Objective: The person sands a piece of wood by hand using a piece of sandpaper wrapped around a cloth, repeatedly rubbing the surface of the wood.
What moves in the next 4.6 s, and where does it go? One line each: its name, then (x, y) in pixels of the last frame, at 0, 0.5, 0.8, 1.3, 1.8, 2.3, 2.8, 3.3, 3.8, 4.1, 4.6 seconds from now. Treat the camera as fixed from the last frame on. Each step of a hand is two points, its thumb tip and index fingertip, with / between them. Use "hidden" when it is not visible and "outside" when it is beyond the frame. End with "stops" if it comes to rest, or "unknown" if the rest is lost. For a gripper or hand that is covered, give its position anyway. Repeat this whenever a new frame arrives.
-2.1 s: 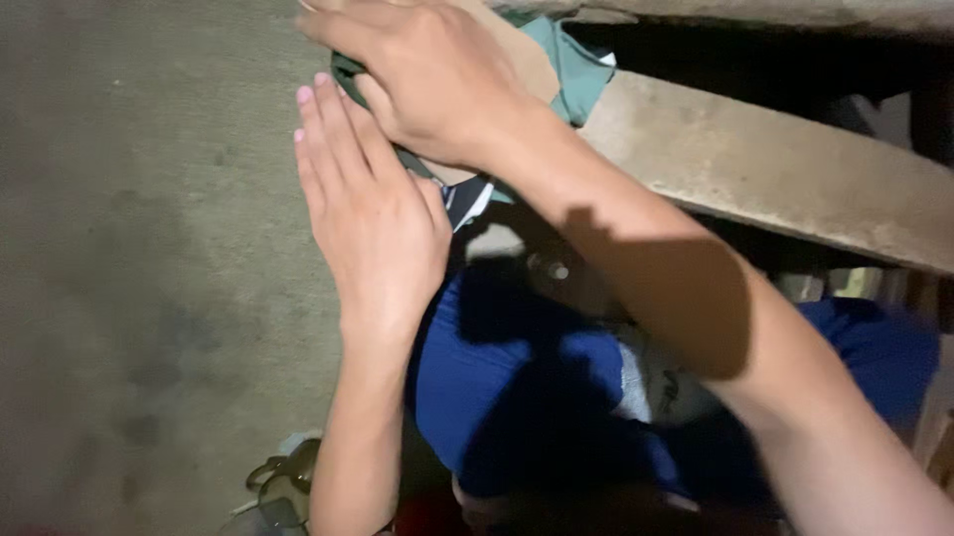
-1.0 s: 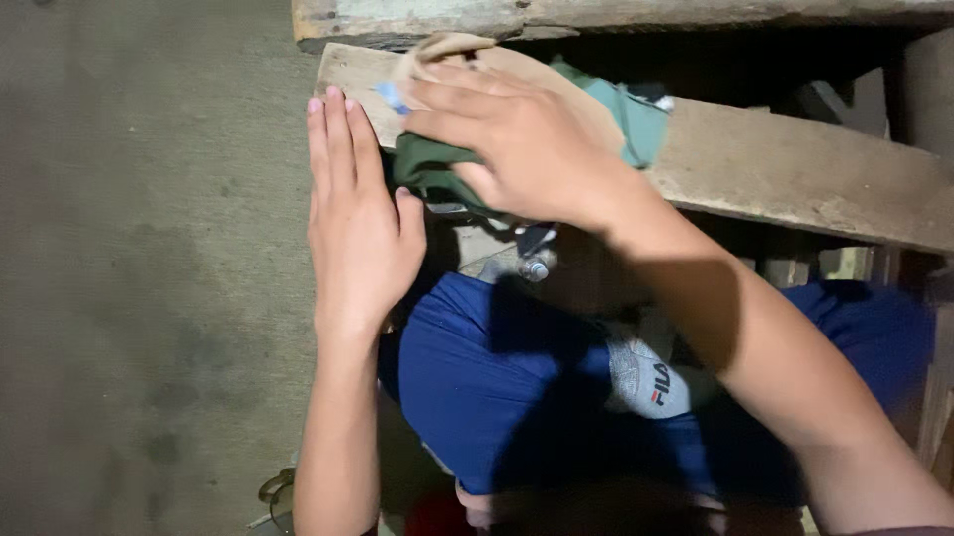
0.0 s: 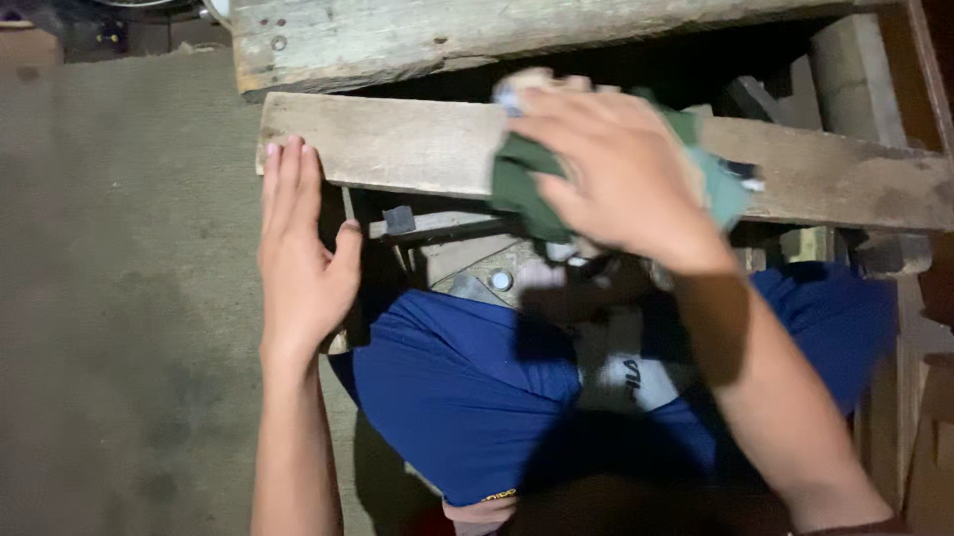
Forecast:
green and tan cloth sanding bundle: (614, 167) (758, 167) (643, 167) (752, 176) (848, 181) (583, 155) (842, 187) (665, 176) (826, 194) (788, 184) (664, 181)
left hand: (347, 227)/(305, 144) (350, 225)/(310, 141) (347, 227)/(311, 144) (354, 232)/(317, 146) (372, 238)/(325, 145) (388, 231)/(333, 136) (397, 232)/(344, 141) (399, 236)/(344, 139) (396, 242)/(352, 148) (401, 243)/(360, 141) (397, 250)/(357, 151)
right hand: (545, 172)/(518, 122) (695, 162)/(694, 83) (572, 168)/(561, 89) (686, 178)/(698, 107) (840, 176)/(838, 109) (496, 187)/(457, 100) (798, 190)/(774, 113) (575, 197)/(573, 101) (791, 219)/(767, 146) (729, 175)/(719, 136) (590, 164)/(570, 93)

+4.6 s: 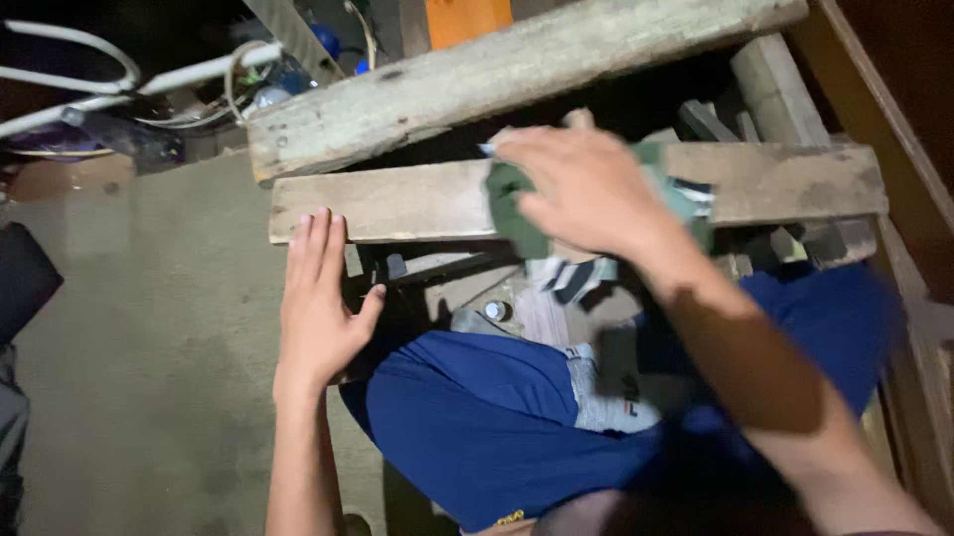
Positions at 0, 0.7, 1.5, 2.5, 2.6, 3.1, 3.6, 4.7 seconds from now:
green and tan cloth sanding bundle: (593, 201) (562, 193) (569, 198) (500, 192) (514, 196) (694, 182) (698, 189) (705, 172)
left hand: (378, 288)/(334, 213) (374, 278)/(332, 204) (547, 443)/(567, 401) (589, 408)/(595, 387) (500, 344)/(503, 328) (381, 254)/(339, 187) (375, 256)/(337, 194) (372, 251)/(336, 187)
right hand: (526, 196)/(501, 141) (490, 207)/(469, 138) (514, 212)/(488, 165) (433, 212)/(406, 169) (457, 221)/(426, 174) (629, 192)/(614, 123) (666, 204)/(637, 143) (652, 187)/(632, 116)

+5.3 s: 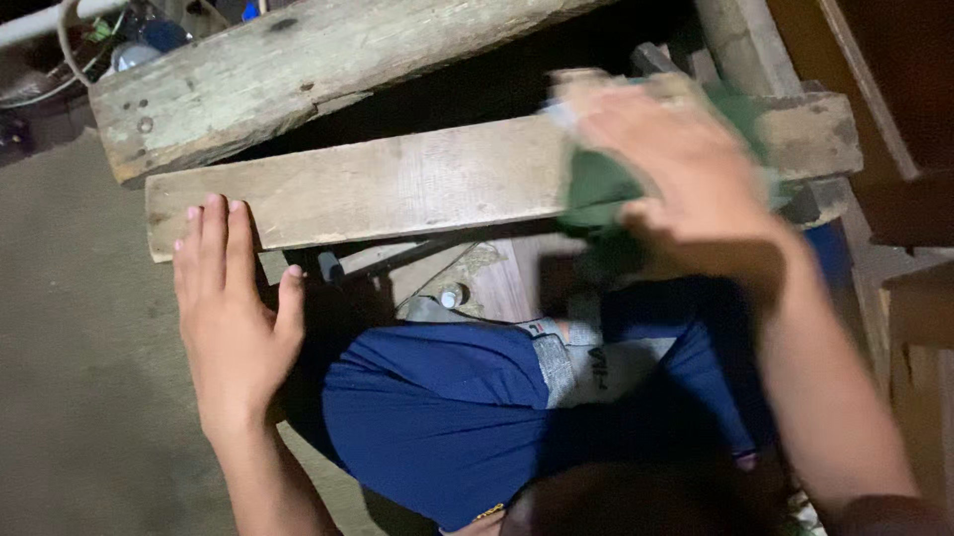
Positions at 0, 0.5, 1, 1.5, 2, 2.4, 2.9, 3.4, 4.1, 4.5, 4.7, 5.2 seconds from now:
green and tan cloth sanding bundle: (663, 167) (502, 179) (741, 158) (433, 183) (728, 153) (418, 186) (636, 160) (687, 158) (569, 180) (719, 155) (562, 171) (744, 158)
left hand: (292, 267)/(237, 200) (288, 269)/(231, 198) (287, 268)/(239, 201) (275, 269)/(227, 201) (275, 278)/(250, 216) (264, 276)/(245, 217) (272, 276)/(248, 217) (262, 278)/(248, 223) (275, 276)/(253, 215) (290, 271)/(253, 201) (285, 270)/(250, 203) (280, 267)/(247, 203)
right hand: (616, 191)/(583, 134) (424, 219)/(391, 145) (712, 156)/(675, 74) (349, 192)/(328, 114) (672, 114)/(660, 75) (328, 214)/(287, 126) (565, 173)/(538, 100) (654, 177)/(606, 103) (530, 244)/(491, 188) (657, 152)/(629, 94) (494, 177)/(460, 114) (708, 142)/(686, 64)

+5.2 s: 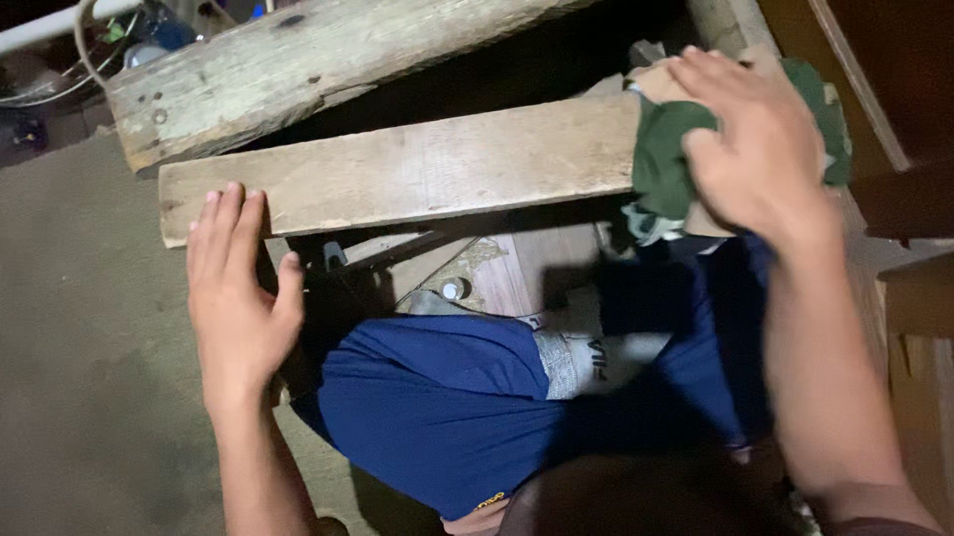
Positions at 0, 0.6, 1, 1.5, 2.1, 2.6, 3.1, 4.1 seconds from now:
green and tan cloth sanding bundle: (730, 144) (638, 147) (568, 152) (762, 135) (319, 196) (588, 151) (279, 212) (455, 173)
left hand: (285, 254)/(254, 191) (280, 261)/(250, 195) (300, 264)/(267, 192) (324, 271)/(272, 186) (242, 275)/(148, 190) (224, 262)/(132, 203) (196, 283)/(72, 233) (240, 257)/(165, 207)
right hand: (696, 130)/(674, 55) (594, 192)/(540, 134) (478, 145)/(442, 95) (742, 113)/(698, 53) (256, 258)/(204, 179) (552, 176)/(485, 105) (244, 251)/(145, 214) (466, 205)/(381, 160)

